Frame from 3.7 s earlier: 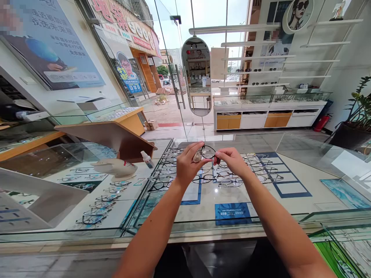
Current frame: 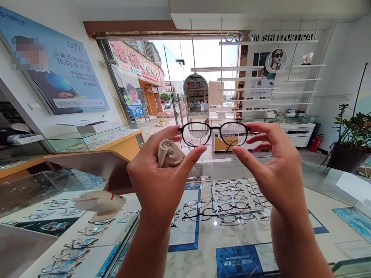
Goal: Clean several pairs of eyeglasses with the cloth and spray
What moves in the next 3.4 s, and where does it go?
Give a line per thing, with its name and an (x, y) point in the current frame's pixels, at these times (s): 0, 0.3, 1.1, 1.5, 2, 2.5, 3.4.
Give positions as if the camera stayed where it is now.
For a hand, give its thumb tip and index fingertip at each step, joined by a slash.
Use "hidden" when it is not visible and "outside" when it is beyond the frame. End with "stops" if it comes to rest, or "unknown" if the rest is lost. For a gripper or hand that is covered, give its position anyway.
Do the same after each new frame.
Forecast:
beige cleaning cloth: (170, 154) (169, 154) (169, 153) (171, 151) (177, 151) stops
left hand: (203, 146)/(179, 128) (201, 144)/(180, 128) (197, 143)/(181, 126) (198, 143)/(182, 126) (200, 142)/(189, 128) stops

